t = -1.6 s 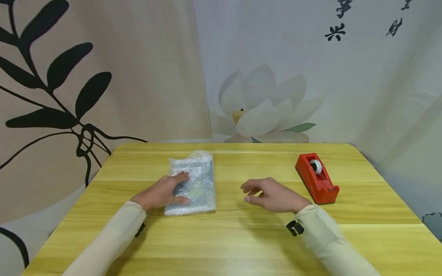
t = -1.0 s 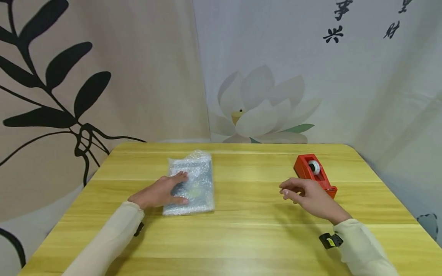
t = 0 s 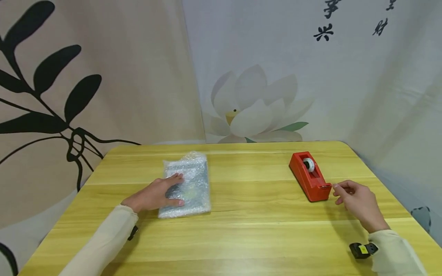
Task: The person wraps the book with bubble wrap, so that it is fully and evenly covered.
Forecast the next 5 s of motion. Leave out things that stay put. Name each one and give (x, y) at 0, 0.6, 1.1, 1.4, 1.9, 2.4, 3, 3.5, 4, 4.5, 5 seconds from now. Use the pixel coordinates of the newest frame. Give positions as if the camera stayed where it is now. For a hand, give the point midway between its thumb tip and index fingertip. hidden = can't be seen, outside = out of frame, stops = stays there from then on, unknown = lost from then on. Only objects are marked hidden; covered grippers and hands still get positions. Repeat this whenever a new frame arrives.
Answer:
strip of clear tape: hidden hidden hidden hidden hidden (318, 166) (314, 146) (331, 177) (325, 191) (327, 191) (335, 203)
right hand: (328, 186) (319, 188) (322, 181) (320, 182) (317, 182) (317, 168) (314, 140) (333, 183) (326, 202) (327, 199) (337, 204)

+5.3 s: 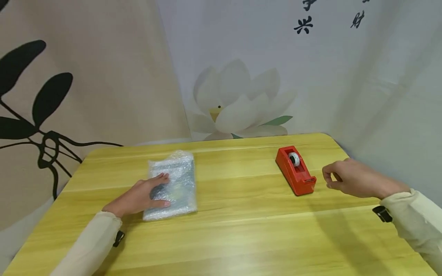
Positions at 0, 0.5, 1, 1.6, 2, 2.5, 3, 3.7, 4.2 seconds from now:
strip of clear tape: (326, 183) (288, 173) (232, 175) (205, 185) (193, 188) (175, 185) (168, 186) (165, 189) (165, 188)
right hand: (323, 187) (284, 178) (228, 179) (202, 187) (192, 190) (175, 187) (167, 188) (165, 194) (165, 194)

